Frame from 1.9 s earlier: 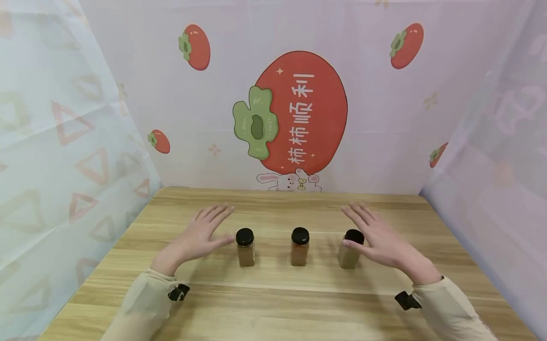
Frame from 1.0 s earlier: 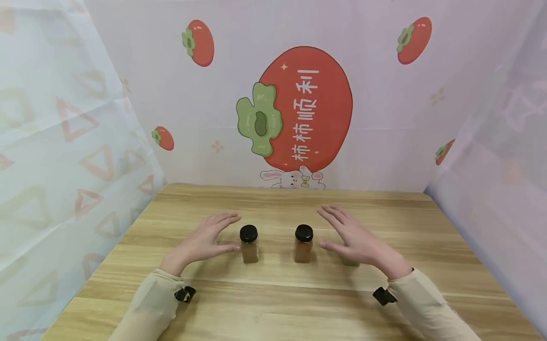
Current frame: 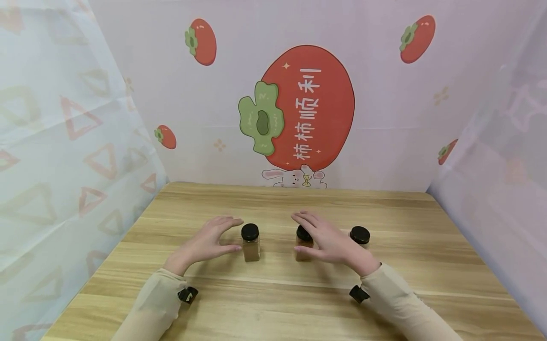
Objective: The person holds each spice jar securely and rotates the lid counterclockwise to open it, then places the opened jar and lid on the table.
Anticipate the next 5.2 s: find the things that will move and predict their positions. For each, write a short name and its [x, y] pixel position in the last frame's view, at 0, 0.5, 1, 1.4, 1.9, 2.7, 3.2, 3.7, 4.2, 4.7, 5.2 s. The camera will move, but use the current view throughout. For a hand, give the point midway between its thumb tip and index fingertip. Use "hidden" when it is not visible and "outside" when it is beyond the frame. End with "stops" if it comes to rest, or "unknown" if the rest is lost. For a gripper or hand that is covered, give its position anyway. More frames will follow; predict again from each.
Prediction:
right hand: [293, 234] [282, 235] [271, 235] [264, 234] [256, 233] [251, 232] stops

